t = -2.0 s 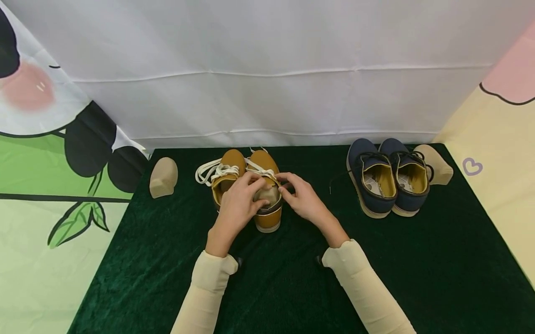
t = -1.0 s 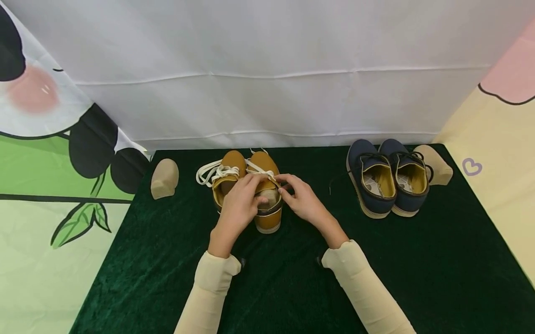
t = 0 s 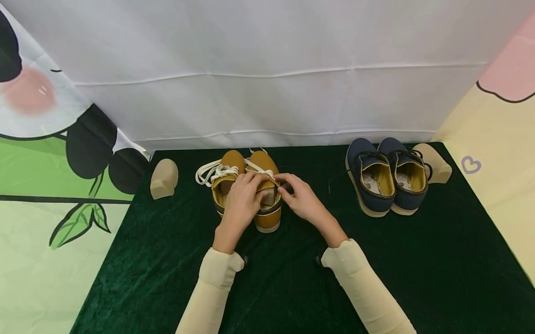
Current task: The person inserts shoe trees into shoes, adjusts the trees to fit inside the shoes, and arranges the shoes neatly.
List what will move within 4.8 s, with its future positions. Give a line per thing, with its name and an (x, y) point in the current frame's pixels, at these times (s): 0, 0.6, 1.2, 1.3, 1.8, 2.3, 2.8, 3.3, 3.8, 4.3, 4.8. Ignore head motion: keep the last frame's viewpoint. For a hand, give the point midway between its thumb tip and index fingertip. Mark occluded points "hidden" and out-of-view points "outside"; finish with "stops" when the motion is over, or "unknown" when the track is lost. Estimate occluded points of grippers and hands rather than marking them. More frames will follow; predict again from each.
right hand: (268, 183) (268, 183) (268, 183) (268, 183) (269, 183) (269, 187) (270, 192) stops

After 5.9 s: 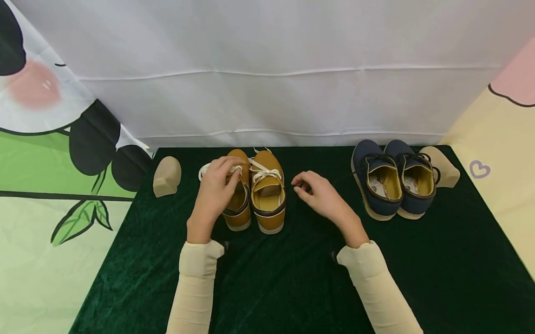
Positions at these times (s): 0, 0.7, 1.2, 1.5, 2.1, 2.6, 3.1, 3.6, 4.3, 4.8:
beige shoe tree: (167, 176) (167, 176) (167, 176) (167, 176) (168, 175) (167, 176) (167, 176) (170, 177) (175, 171) (185, 163)
left hand: (235, 167) (202, 166) (184, 168) (179, 171) (171, 175) (163, 179) (162, 179) (159, 182) (162, 177) (171, 167)
right hand: (286, 186) (313, 173) (335, 166) (343, 162) (360, 162) (374, 163) (378, 166) stops

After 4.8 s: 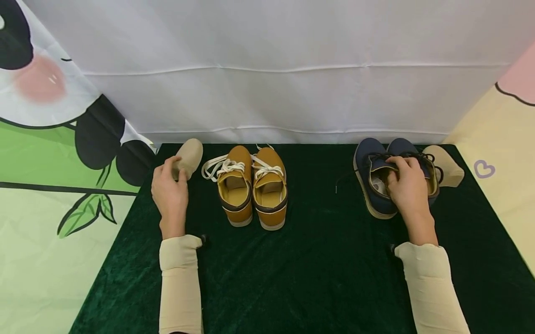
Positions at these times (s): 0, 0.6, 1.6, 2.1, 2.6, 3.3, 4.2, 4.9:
beige shoe tree: (187, 159) (202, 153) (235, 151) (251, 154) (272, 158) (308, 174) (350, 182) (372, 186)
left hand: (174, 163) (185, 155) (223, 155) (241, 157) (265, 166) (300, 180) (343, 187) (371, 189)

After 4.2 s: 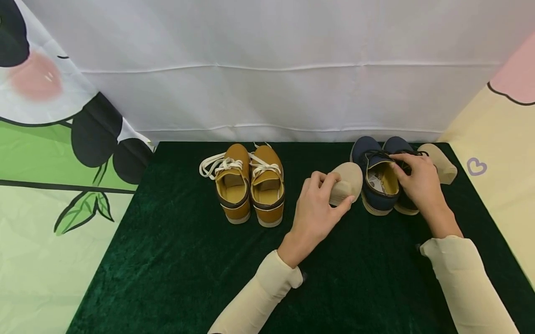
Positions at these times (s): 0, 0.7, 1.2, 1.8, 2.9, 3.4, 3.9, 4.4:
beige shoe tree: (344, 184) (367, 188) (379, 188) (385, 186) (391, 185) (394, 181) (393, 179) (390, 177)
left hand: (339, 188) (366, 191) (379, 190) (383, 184) (389, 182) (390, 177) (387, 175) (383, 173)

